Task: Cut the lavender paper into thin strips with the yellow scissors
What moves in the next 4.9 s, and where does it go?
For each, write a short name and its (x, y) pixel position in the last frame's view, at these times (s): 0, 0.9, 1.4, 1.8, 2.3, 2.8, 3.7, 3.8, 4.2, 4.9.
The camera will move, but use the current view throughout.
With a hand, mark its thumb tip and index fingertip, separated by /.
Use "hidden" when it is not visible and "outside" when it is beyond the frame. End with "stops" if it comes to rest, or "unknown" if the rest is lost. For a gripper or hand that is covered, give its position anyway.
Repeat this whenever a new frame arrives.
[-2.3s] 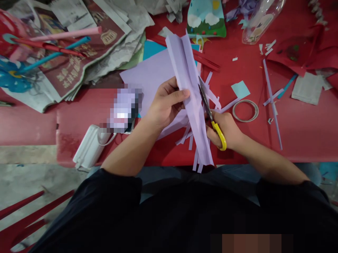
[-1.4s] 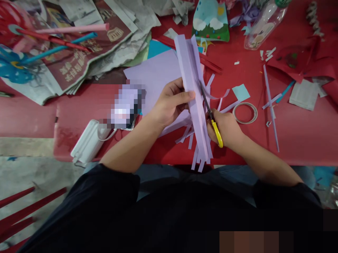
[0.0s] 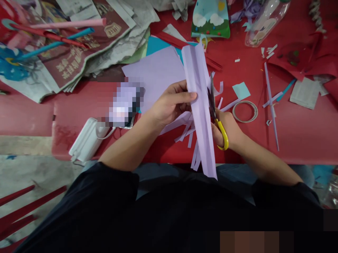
yellow-handled scissors: (216, 118) (214, 117) (218, 117) (218, 118) (218, 118) (217, 117) (220, 118) (220, 118) (219, 117) (224, 113)
folded lavender paper: (201, 109) (198, 92) (204, 96) (205, 95) (205, 94) (203, 97) (207, 105) (207, 105) (207, 105) (211, 111)
left hand: (199, 96)/(200, 93) (203, 95)/(193, 95) (210, 105)/(202, 103) (211, 105)/(202, 104) (211, 107)/(200, 105) (208, 106)/(198, 105) (213, 117)/(206, 110) (213, 116)/(206, 111) (212, 116)/(207, 109) (214, 126)/(211, 115)
right hand: (203, 123)/(204, 119) (204, 136)/(205, 115) (208, 133)/(206, 117) (209, 126)/(210, 122) (209, 127)/(210, 123) (207, 126)/(218, 125) (211, 135)/(211, 121) (211, 133)/(211, 121) (208, 127)/(216, 124) (213, 129)/(218, 119)

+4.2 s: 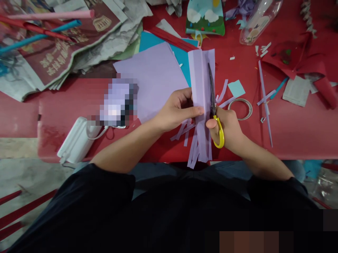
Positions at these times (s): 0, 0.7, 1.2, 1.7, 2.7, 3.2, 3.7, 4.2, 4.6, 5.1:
yellow-handled scissors: (214, 115) (219, 111) (219, 112) (221, 110) (226, 108) (239, 100) (214, 116) (209, 123) stops
folded lavender paper: (202, 103) (206, 109) (206, 111) (200, 105) (205, 93) (217, 78) (140, 30) (130, 31) (135, 36) (145, 37)
left hand: (207, 114)/(202, 107) (209, 124)/(206, 113) (209, 126)/(208, 113) (204, 103)/(192, 99) (202, 101)/(204, 101) (212, 124)/(212, 113) (158, 56)/(162, 60) (138, 44)/(145, 50) (144, 46)/(152, 51) (156, 56)/(162, 57)
right hand: (203, 125)/(212, 122) (208, 126)/(214, 116) (209, 122)/(216, 121) (200, 116)/(206, 118) (202, 113)/(211, 114) (219, 97)/(218, 102) (207, 128)/(203, 121) (211, 140)/(198, 131) (210, 141)/(199, 131) (211, 140)/(201, 133)

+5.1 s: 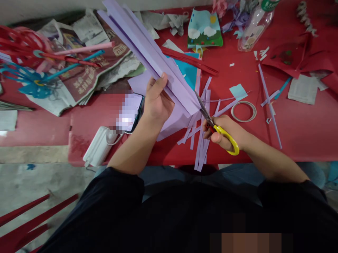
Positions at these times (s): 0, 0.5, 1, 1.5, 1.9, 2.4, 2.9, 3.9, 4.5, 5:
folded lavender paper: (154, 58) (157, 60) (158, 60) (161, 62) (167, 63) (168, 64) (168, 63) (172, 63) stops
left hand: (162, 71)/(167, 72) (168, 74)/(168, 72) (168, 76)/(168, 61) (171, 81)/(170, 70) (180, 87)/(178, 78) (177, 91)/(176, 81) (177, 91)/(176, 79) (181, 94)/(181, 80) (183, 94)/(182, 82) (184, 94)/(183, 82)
right hand: (213, 141)/(205, 135) (207, 133)/(209, 136) (202, 128)/(210, 137) (211, 137)/(208, 136) (209, 137)/(207, 135) (205, 133)/(210, 134) (205, 140)/(206, 133) (207, 142)/(209, 135) (204, 136)/(209, 131) (208, 142)/(208, 133)

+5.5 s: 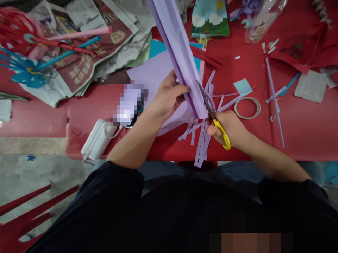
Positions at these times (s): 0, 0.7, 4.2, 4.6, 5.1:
yellow-handled scissors: (214, 119) (216, 119) (220, 113) stops
folded lavender paper: (178, 56) (181, 58) (193, 63) (197, 66) (197, 67)
left hand: (189, 89)/(189, 74) (191, 90)/(190, 74) (205, 97)/(199, 82) (206, 101)/(203, 84) (205, 101)/(202, 86)
right hand: (208, 133)/(211, 129) (213, 137)/(212, 134) (213, 125)/(225, 127) (214, 127)/(225, 125) (212, 122)/(227, 124)

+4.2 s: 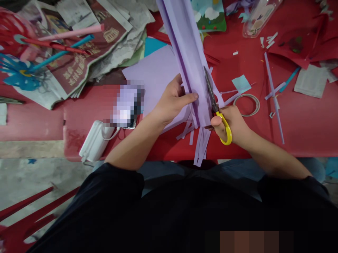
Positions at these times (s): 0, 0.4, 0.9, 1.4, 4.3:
folded lavender paper: (188, 60) (193, 63) (193, 64) (198, 67) (186, 74)
left hand: (202, 95)/(196, 80) (203, 99)/(199, 82) (202, 100)/(199, 84) (206, 103)/(201, 87) (197, 85)/(195, 88)
right hand: (210, 123)/(223, 126) (211, 126)/(223, 123) (209, 121)/(225, 122) (214, 123)/(222, 121) (210, 134)/(215, 125)

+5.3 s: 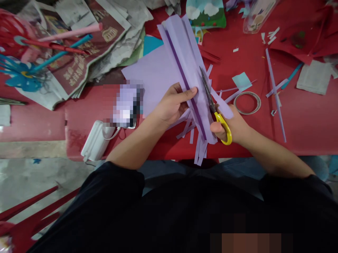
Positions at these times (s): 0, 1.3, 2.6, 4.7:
yellow-handled scissors: (215, 112) (218, 110) (223, 106) (229, 102)
folded lavender paper: (190, 77) (196, 80) (204, 91) (207, 102)
left hand: (200, 86)/(198, 90) (206, 96)/(205, 96) (214, 107)/(211, 106) (213, 116)/(211, 110)
right hand: (207, 131)/(217, 122) (205, 119)/(221, 119) (211, 116)/(221, 118) (220, 110)/(226, 116)

